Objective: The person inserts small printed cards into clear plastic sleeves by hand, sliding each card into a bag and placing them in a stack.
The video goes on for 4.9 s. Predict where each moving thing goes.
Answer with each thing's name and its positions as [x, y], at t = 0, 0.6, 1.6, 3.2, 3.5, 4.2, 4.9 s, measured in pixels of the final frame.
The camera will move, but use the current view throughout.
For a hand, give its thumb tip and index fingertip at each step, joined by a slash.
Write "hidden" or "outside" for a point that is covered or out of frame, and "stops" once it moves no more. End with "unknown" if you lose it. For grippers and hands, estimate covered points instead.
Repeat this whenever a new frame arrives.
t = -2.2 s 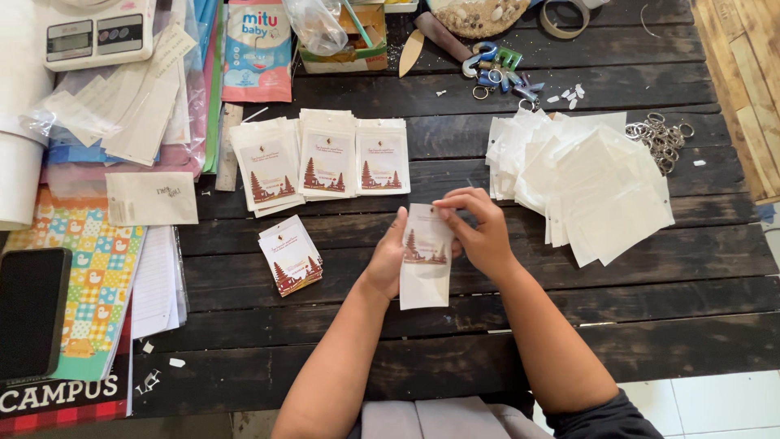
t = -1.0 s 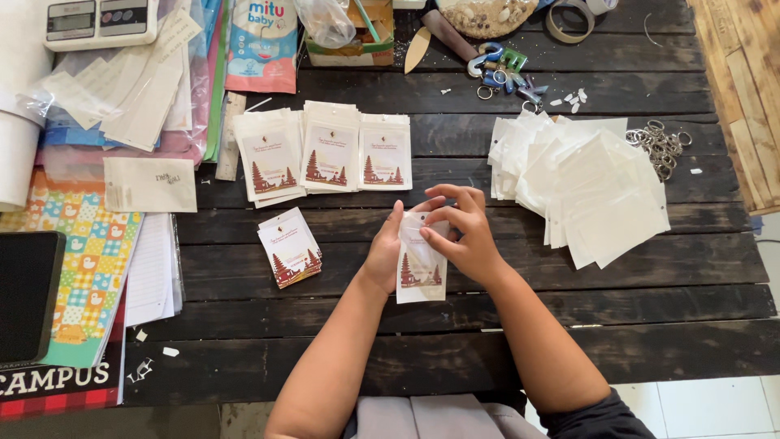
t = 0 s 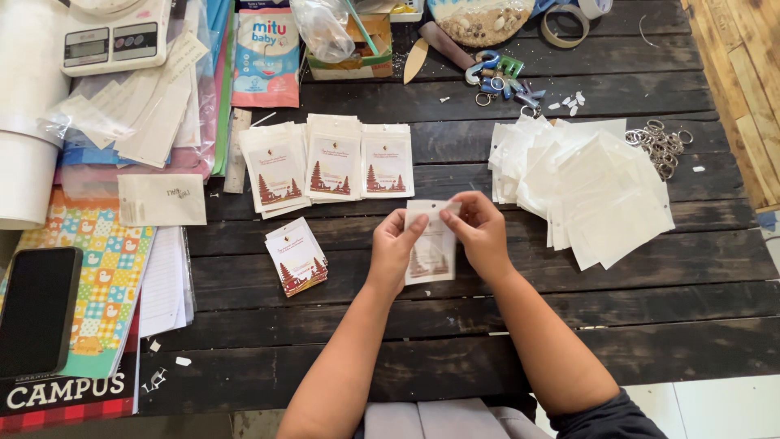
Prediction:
clear plastic sleeve with white backing: [430, 241] [429, 236] [418, 187] [387, 153] stops
white card with red temple print: [430, 249] [430, 243] [419, 194] [388, 159] stops
left hand: [429, 214]/[427, 220] [409, 212]/[418, 210] unknown
right hand: [442, 213]/[450, 203] [443, 201]/[433, 209] [440, 180]/[444, 164] [438, 155]/[431, 141] [544, 194]/[537, 180] [651, 226]/[663, 211] [643, 217]/[662, 221]

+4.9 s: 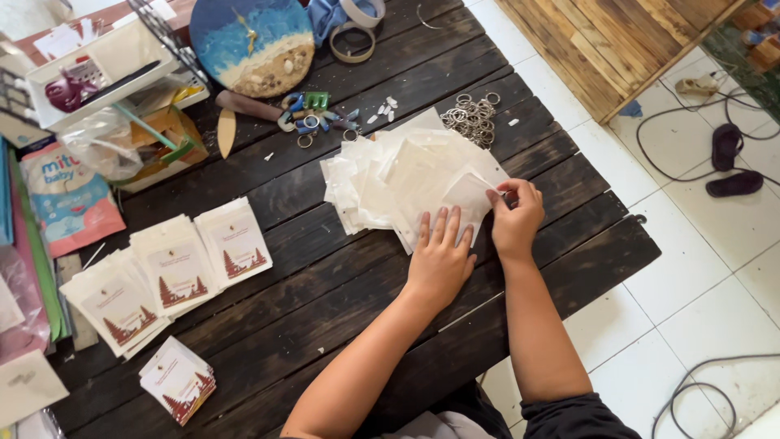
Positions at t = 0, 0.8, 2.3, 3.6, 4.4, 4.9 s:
clear plastic sleeve with white backing: [467, 200] [424, 243] [325, 312] [330, 305] stops
left hand: [473, 255]/[470, 226] [323, 335]/[327, 319] [301, 371]/[293, 356] [151, 427]/[133, 420] [165, 406]/[152, 402] [147, 409]/[146, 405]
right hand: [487, 192]/[500, 190] [446, 209]/[453, 202] [310, 309]/[311, 283] [218, 351]/[208, 339] [191, 375]/[190, 355] [184, 376]/[186, 362]

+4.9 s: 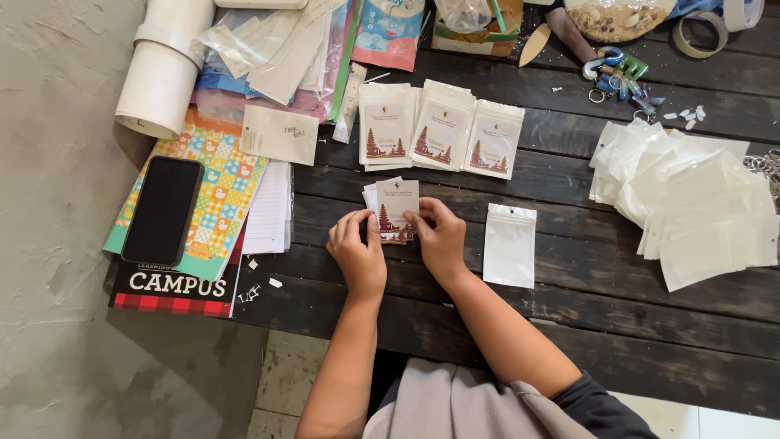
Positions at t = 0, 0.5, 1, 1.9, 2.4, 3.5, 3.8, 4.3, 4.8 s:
white card with red temple print: [397, 207] [418, 196] [456, 224] [558, 217] [558, 226] [555, 244] [552, 247] [552, 254] [562, 264]
left hand: [372, 216]/[370, 213] [368, 219]/[367, 212] [439, 237]/[429, 218] [499, 229]/[493, 205] [502, 225]/[495, 198] [506, 208]/[525, 213] [506, 207]/[535, 212] [498, 205]/[532, 212] [506, 210]/[534, 220]
right hand: [403, 213]/[412, 204] [422, 203]/[429, 195] [466, 218]/[467, 205] [568, 206]/[575, 192] [570, 213]/[576, 204] [536, 222]/[539, 224] [537, 223]/[538, 223] [535, 233]/[536, 237] [539, 248]/[545, 245]

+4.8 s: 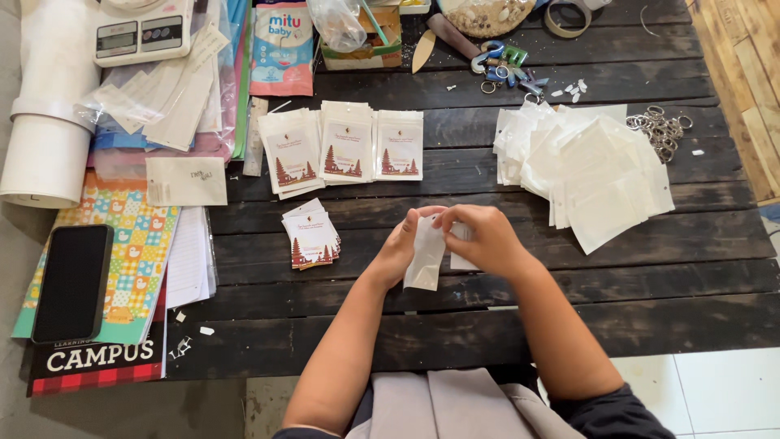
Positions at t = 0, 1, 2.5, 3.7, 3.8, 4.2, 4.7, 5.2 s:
white card with red temple print: [463, 248] [477, 251] [455, 187] [444, 190] [444, 193] [443, 197] [438, 205] [438, 211]
left hand: [411, 207]/[445, 210] [416, 216]/[453, 229] [417, 218]/[448, 217] [406, 206]/[444, 220] [406, 207]/[446, 222] stops
right hand: [445, 236]/[449, 232] [442, 244]/[436, 239] [461, 182]/[457, 150] [459, 180]/[470, 167] [458, 182]/[469, 169] [455, 183]/[466, 170] [447, 190]/[456, 178] [450, 192]/[454, 185]

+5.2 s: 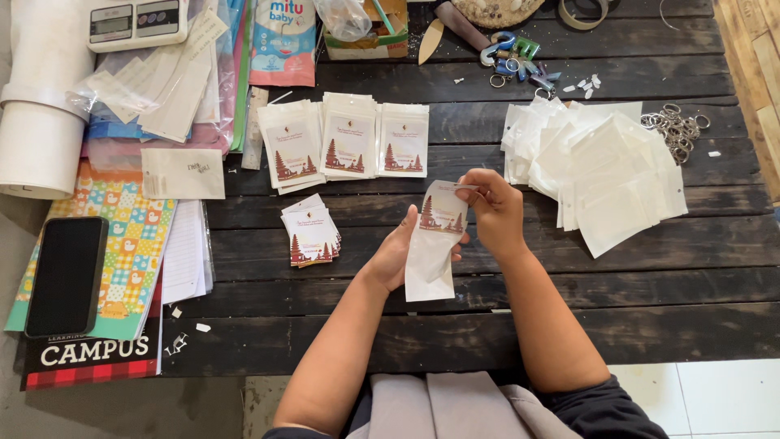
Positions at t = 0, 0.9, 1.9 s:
right hand: [459, 190]/[464, 183] [444, 213]/[445, 173] [448, 214]/[446, 173]

